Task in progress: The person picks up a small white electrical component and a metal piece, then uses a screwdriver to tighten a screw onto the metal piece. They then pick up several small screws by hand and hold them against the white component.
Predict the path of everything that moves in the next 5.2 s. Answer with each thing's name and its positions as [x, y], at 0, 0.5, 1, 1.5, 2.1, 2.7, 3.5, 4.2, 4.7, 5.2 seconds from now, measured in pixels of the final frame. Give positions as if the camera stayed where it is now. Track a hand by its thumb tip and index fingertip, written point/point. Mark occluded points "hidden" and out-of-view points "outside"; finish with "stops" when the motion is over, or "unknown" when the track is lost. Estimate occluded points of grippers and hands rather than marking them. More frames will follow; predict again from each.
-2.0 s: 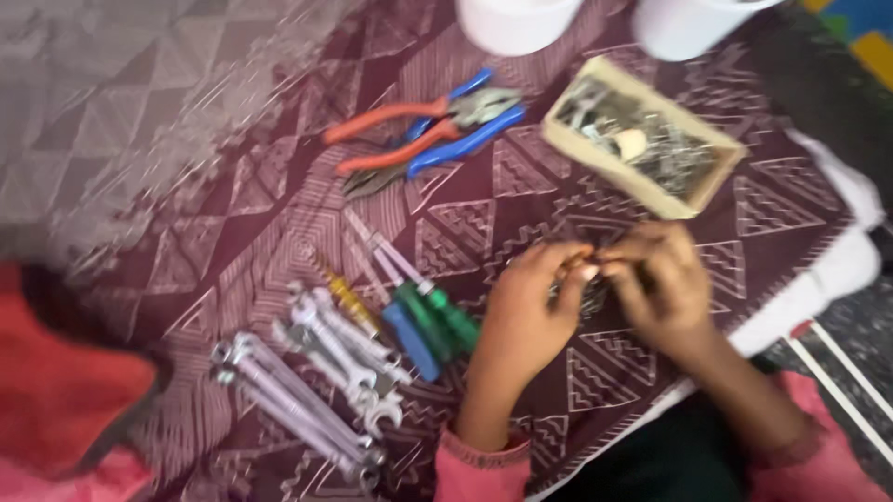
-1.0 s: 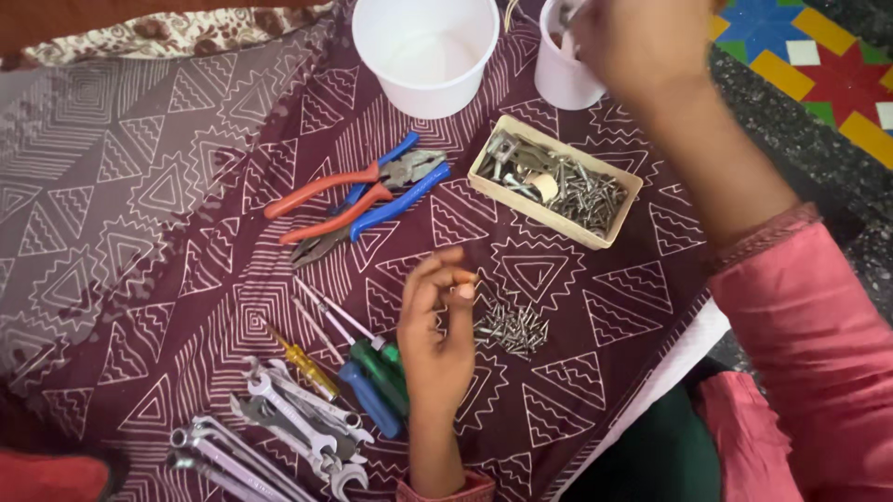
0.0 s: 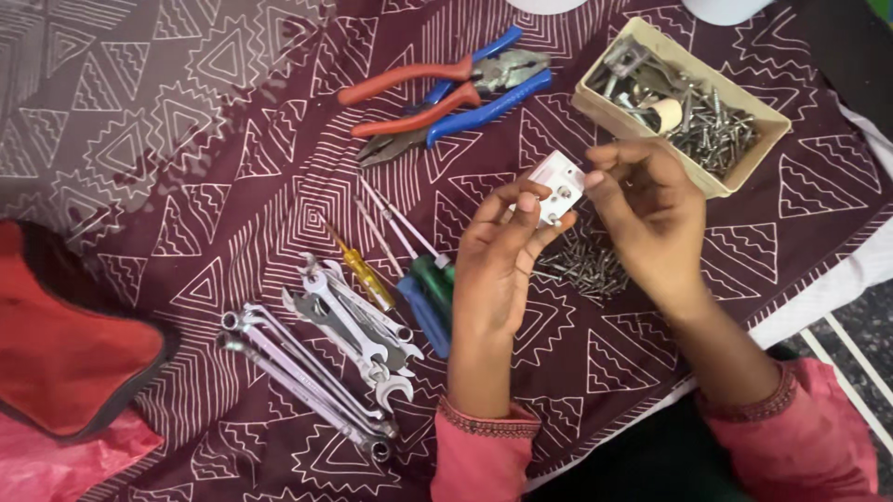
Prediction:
small white electrical component: [554, 187] [550, 189] [543, 188] [540, 188] [540, 192] [537, 195] [516, 196] [524, 214] stops
yellow tester screwdriver: [359, 265] [359, 265] [359, 265] [359, 265] [359, 265] [359, 265] [333, 287] [688, 220] [661, 230] [653, 235]
small metal screw: [560, 208] [558, 212] [571, 187] [565, 188] [563, 197] hidden hidden [545, 213] stops
left hand: [524, 199]/[541, 191] [548, 215]/[561, 198] [542, 209]/[537, 171] [544, 207]/[536, 171] [545, 214]/[536, 174] [543, 208]/[545, 174] [531, 210]/[517, 177] [532, 229]/[518, 193] [537, 229]/[521, 195] [532, 233]/[519, 201]
right hand: [595, 175]/[599, 154] [574, 212]/[573, 200] [583, 194]/[587, 178] [580, 193]/[578, 177] [559, 207]/[586, 187] [573, 186]/[591, 198] [376, 309]/[353, 284] [688, 226]/[721, 198] [680, 243]/[736, 232] [681, 242]/[743, 242]

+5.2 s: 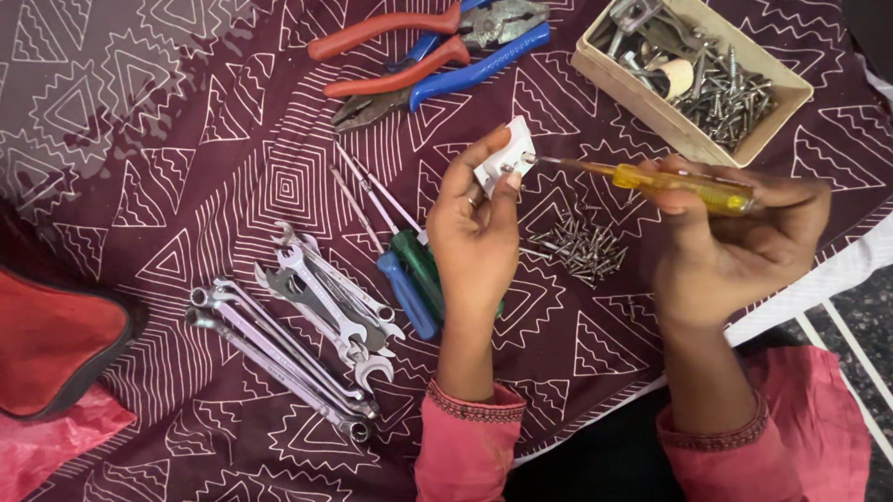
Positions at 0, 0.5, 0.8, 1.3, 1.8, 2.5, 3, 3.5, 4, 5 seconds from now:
small white electrical component: [507, 156] [506, 156] [505, 157] [504, 156] [504, 157] [503, 165] [503, 163] [495, 159] [482, 159] [486, 170]
yellow tester screwdriver: [647, 180] [651, 179] [650, 181] [646, 182] [647, 184] [668, 176] [634, 191] [623, 183] [618, 180] [579, 202]
small metal screw: [530, 158] [531, 157] [530, 156] [529, 155] [529, 158] [527, 164] [527, 164] [518, 160] [506, 158] [508, 171]
left hand: [514, 177]/[500, 139] [516, 176]/[501, 136] [515, 177]/[500, 137] [517, 175]/[501, 133] [517, 178]/[501, 138] [514, 182]/[498, 143] [514, 180]/[498, 142] [508, 177]/[492, 142] [495, 173]/[483, 147] [516, 195]/[488, 156]
right hand: [678, 189]/[750, 187] [679, 190]/[753, 196] [685, 191]/[754, 196] [669, 190]/[745, 204] [672, 190]/[747, 201] [703, 189]/[755, 162] [665, 209]/[710, 167] [648, 189]/[687, 157] [640, 188]/[647, 169] [595, 220]/[621, 182]

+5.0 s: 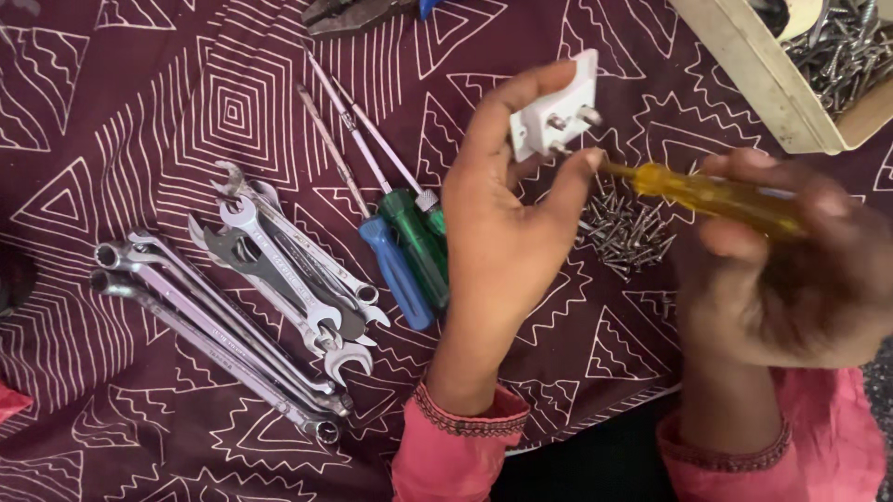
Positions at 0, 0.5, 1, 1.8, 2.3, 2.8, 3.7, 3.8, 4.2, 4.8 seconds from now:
small white electrical component: [555, 109] [542, 100] [540, 102] [541, 102] [541, 104] [528, 96] [532, 95] [530, 95] [531, 93] [539, 89]
yellow tester screwdriver: [698, 191] [743, 172] [734, 170] [733, 171] [723, 181] [711, 197] [758, 173] [758, 169] [746, 174] [739, 172]
small metal screw: [592, 117] [586, 120] [581, 121] [580, 119] [571, 126] [573, 120] [576, 109] [573, 110] [573, 111] [585, 107]
left hand: [594, 156]/[565, 87] [574, 149]/[580, 113] [574, 147]/[578, 111] [574, 145]/[580, 106] [576, 145]/[589, 82] [568, 133]/[574, 129] [534, 159]/[565, 100] [532, 160]/[566, 99] [530, 152]/[565, 94] [552, 145]/[571, 95]
right hand: [722, 228]/[802, 191] [843, 207]/[847, 177] [834, 223]/[816, 205] [819, 230]/[819, 192] [812, 229]/[820, 193] [730, 272]/[820, 201] [806, 207]/[827, 155] [812, 222]/[827, 159] [786, 199]/[816, 157] [773, 206]/[879, 163]

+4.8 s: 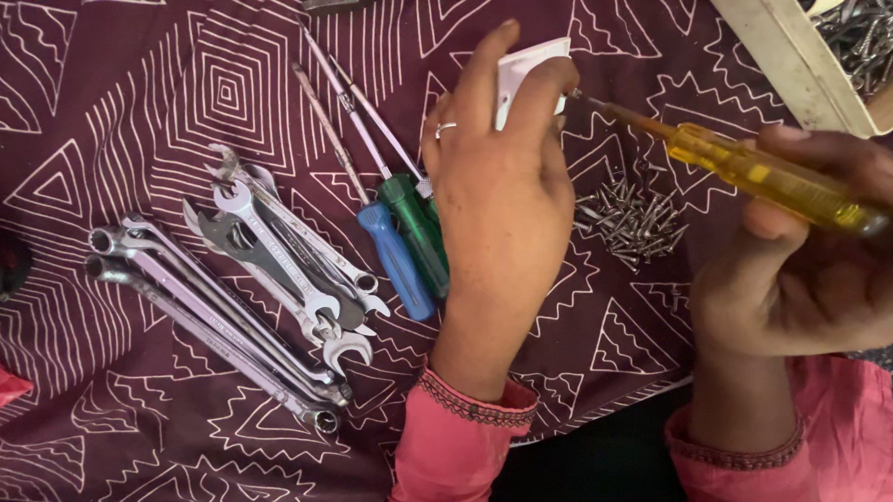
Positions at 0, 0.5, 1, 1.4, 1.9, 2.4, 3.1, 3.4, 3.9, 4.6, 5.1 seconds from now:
small white electrical component: [529, 77] [525, 76] [533, 72] [541, 71] [547, 57] [546, 64] [540, 58] [539, 55] [551, 53] [596, 56] [598, 51]
yellow tester screwdriver: [733, 162] [720, 167] [764, 168] [786, 167] [821, 167] [821, 177] [788, 154] [792, 137] [706, 99] [750, 37] [750, 37]
left hand: [543, 135]/[562, 83] [567, 111]/[562, 84] [555, 122]/[570, 94] [548, 140]/[572, 84] [583, 94]/[580, 53] [572, 122]/[592, 75] [559, 124]/[593, 66] [574, 109]/[590, 58] [571, 125]/[606, 46] [583, 111]/[647, 45] [575, 128]/[640, 52]
right hand: [767, 197]/[877, 151] [794, 214]/outside [797, 219]/outside [802, 202]/outside [812, 203]/outside [821, 196]/outside [802, 188]/outside [799, 170]/outside [651, 114]/[676, 108] [645, 91]/[669, 74] [639, 88]/[661, 82]

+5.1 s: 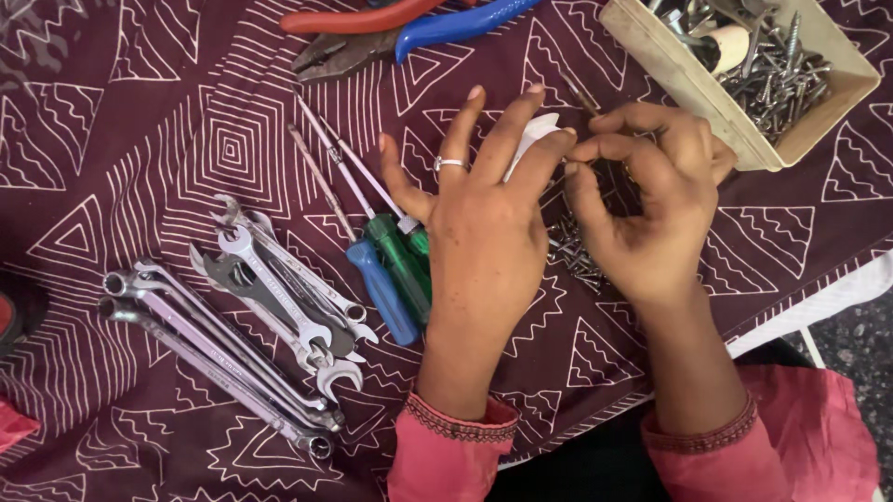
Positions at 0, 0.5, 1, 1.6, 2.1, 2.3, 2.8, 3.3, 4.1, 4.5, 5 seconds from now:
left hand: [525, 194]/[565, 139] [540, 200]/[573, 144] [523, 194]/[549, 135] [521, 193]/[543, 131] [525, 197]/[551, 135] stops
right hand: [571, 165]/[585, 160] [580, 168]/[592, 157] [571, 171]/[588, 155] [576, 155]/[589, 164] [570, 172]/[583, 176] [569, 185]/[587, 180] [549, 193]/[568, 181] [554, 184]/[571, 177] [554, 183]/[583, 185] [563, 182]/[586, 184] [574, 191]/[581, 181]

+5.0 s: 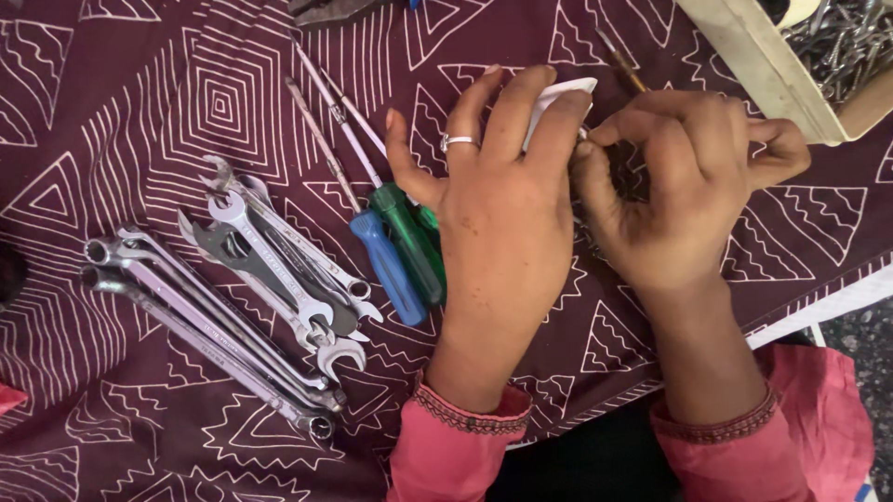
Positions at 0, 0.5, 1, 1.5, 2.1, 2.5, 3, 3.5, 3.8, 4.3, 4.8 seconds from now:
small white electrical component: [560, 102] [560, 102] [560, 105] [558, 106] [555, 107] [557, 111] [551, 114] [546, 126] [555, 134] [435, 289] [424, 270]
left hand: [563, 151]/[581, 97] [563, 152]/[579, 99] [562, 154]/[578, 102] [556, 156]/[575, 101] [552, 157]/[573, 103] [554, 164]/[572, 117] [548, 169]/[566, 116] [568, 161]/[572, 118] [571, 178]/[579, 107] [457, 321]/[449, 260] [443, 303]/[443, 263]
right hand: [602, 159]/[613, 148] [598, 161]/[611, 151] [598, 167]/[613, 151] [594, 163]/[612, 160] [602, 167]/[621, 164] [604, 155]/[607, 164] [583, 167]/[604, 164] [622, 179]/[616, 178] [629, 178]/[627, 162] [497, 300]/[495, 277] [482, 275]/[502, 271]

